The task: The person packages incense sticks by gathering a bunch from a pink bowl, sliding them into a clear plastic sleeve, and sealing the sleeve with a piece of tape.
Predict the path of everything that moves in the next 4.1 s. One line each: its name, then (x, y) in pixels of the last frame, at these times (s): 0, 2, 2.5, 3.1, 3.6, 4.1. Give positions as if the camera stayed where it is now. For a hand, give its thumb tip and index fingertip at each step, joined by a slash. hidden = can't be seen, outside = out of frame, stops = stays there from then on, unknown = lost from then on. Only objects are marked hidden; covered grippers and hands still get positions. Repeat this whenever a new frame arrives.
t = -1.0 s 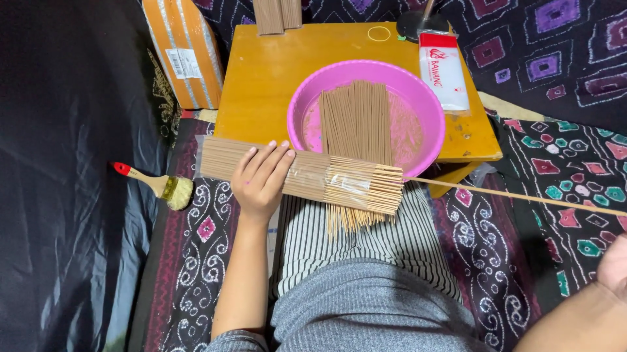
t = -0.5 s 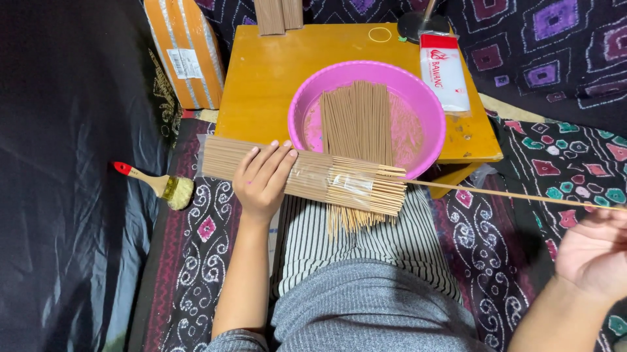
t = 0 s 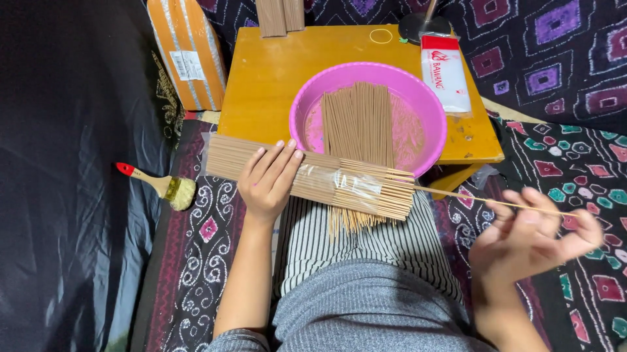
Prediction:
single incense stick: hidden hidden hidden (506, 210) (435, 192) hidden

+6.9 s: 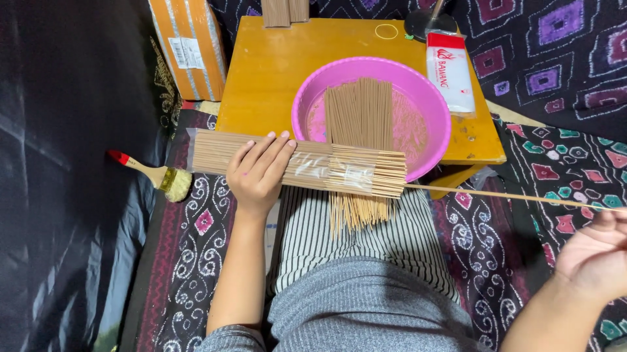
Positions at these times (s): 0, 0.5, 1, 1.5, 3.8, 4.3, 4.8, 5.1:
single incense stick: (514, 197) (492, 190) (497, 188) (411, 186) hidden hidden hidden hidden
right hand: outside (611, 204)/(610, 203) (568, 207)/(621, 204) (405, 214)/(432, 187) unknown

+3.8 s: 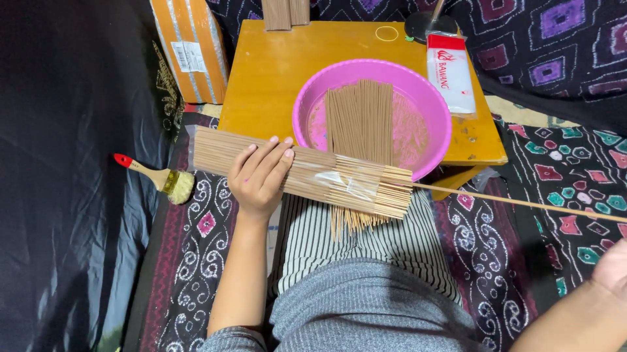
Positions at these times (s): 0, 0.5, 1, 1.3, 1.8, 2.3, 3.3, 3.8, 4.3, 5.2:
bundle of incense sticks in clear plastic sleeve: (301, 172) (303, 172) (304, 172) (305, 172) (306, 171) (313, 175) (280, 172) (247, 158) (246, 88) (267, 24)
single incense stick: hidden hidden (519, 207) (508, 202) (490, 199) (440, 203) hidden hidden hidden hidden
left hand: (289, 157)/(294, 151) (293, 157)/(297, 152) (292, 155)/(296, 154) (292, 154)/(296, 152) (293, 154)/(297, 152) (302, 153)/(304, 151) (293, 215)/(286, 200) (300, 215)/(289, 183) (261, 140)/(246, 122) (286, 65)/(270, 47)

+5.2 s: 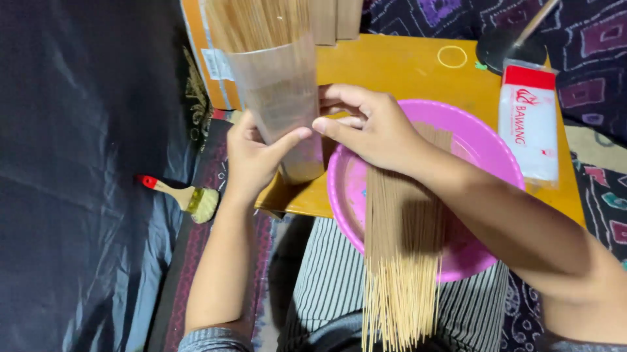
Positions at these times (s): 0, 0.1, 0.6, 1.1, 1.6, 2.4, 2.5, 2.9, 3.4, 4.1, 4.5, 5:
bundle of incense sticks in clear plastic sleeve: (279, 88) (260, 91) (194, 87) (216, 109) (217, 170) (289, 276) (284, 286) (275, 304) (286, 291) (291, 286) (280, 267) (259, 301)
pink plastic bowl: (426, 190) (426, 190) (400, 170) (406, 121) (394, 136) stops
pile of loose incense sticks: (404, 230) (404, 230) (384, 211) (394, 161) (381, 168) stops
left hand: (307, 136)/(284, 112) (298, 130)/(274, 107) (212, 99)/(185, 78) (224, 100)/(207, 91) (228, 171)/(210, 154) (290, 289)/(280, 259) (282, 302)/(272, 262) outside/(227, 252) (268, 303)/(271, 270) (304, 302)/(291, 285) (260, 340)/(156, 303) (285, 329)/(202, 244)
right hand: (320, 127)/(313, 98) (367, 141)/(359, 120) (456, 232)/(466, 202) (462, 173)/(463, 148) (407, 166)/(397, 141) (311, 273)/(310, 271) (306, 277)/(308, 258) (302, 273)/(313, 252) (314, 268)/(319, 254) (317, 275)/(325, 246) (305, 283)/(303, 269) (308, 294)/(314, 287)

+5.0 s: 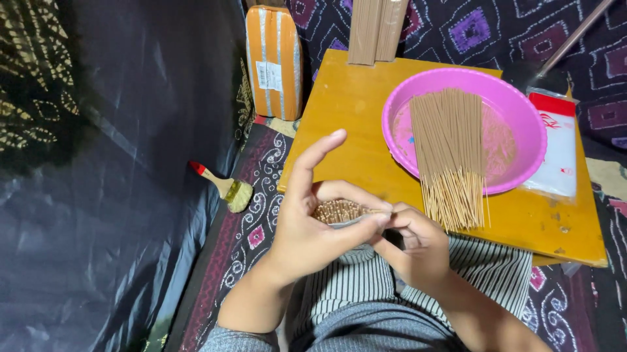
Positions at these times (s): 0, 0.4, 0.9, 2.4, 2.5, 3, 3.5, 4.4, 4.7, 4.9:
bundle of incense sticks in clear plastic sleeve: (343, 217) (354, 215) (365, 229) (373, 248) (368, 252) (371, 231) (375, 239) (391, 247) (400, 240) (399, 238)
left hand: (376, 222)/(339, 135) (370, 235)/(335, 139) (340, 209)/(293, 154) (363, 275)/(347, 253) (368, 288)/(337, 257) (379, 239)/(373, 215) (386, 252)/(382, 227) (407, 255)/(404, 238) (407, 252)/(408, 234) (408, 249)/(405, 231)
right hand: (370, 241)/(380, 231) (378, 229)/(386, 220) (379, 233)/(385, 228) (399, 263)/(408, 260) (400, 268)/(403, 261) (428, 201)/(437, 186) (423, 241)/(420, 229) (468, 248)/(457, 210) (469, 235)/(467, 208) (463, 241)/(473, 225)

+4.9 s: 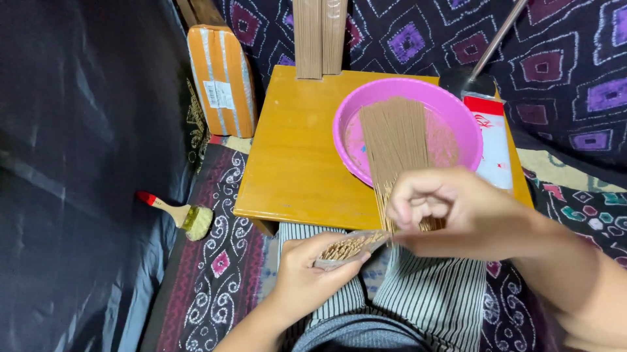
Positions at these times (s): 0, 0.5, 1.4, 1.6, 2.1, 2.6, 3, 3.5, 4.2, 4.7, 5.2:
bundle of incense sticks in clear plastic sleeve: (351, 250) (336, 260) (346, 259) (346, 261) (344, 258) (334, 230) (281, 136) (325, 114) (329, 120) (337, 116) (328, 112)
left hand: (361, 260)/(356, 243) (328, 253)/(320, 238) (339, 266)/(336, 256) (338, 294)/(322, 272) (312, 276)/(306, 248) (327, 272)/(323, 259) (312, 206)/(301, 185) (336, 163)/(321, 143) (336, 198)/(327, 177) stops
right hand: (409, 246)/(414, 230) (363, 263)/(369, 253) (375, 268)/(366, 261) (377, 269)/(371, 264) (335, 293)/(325, 222) (308, 264)/(312, 230) (307, 245)/(306, 182) (322, 181)/(315, 151) (340, 164)/(337, 139) (335, 157)/(337, 137) (331, 167)/(326, 144)

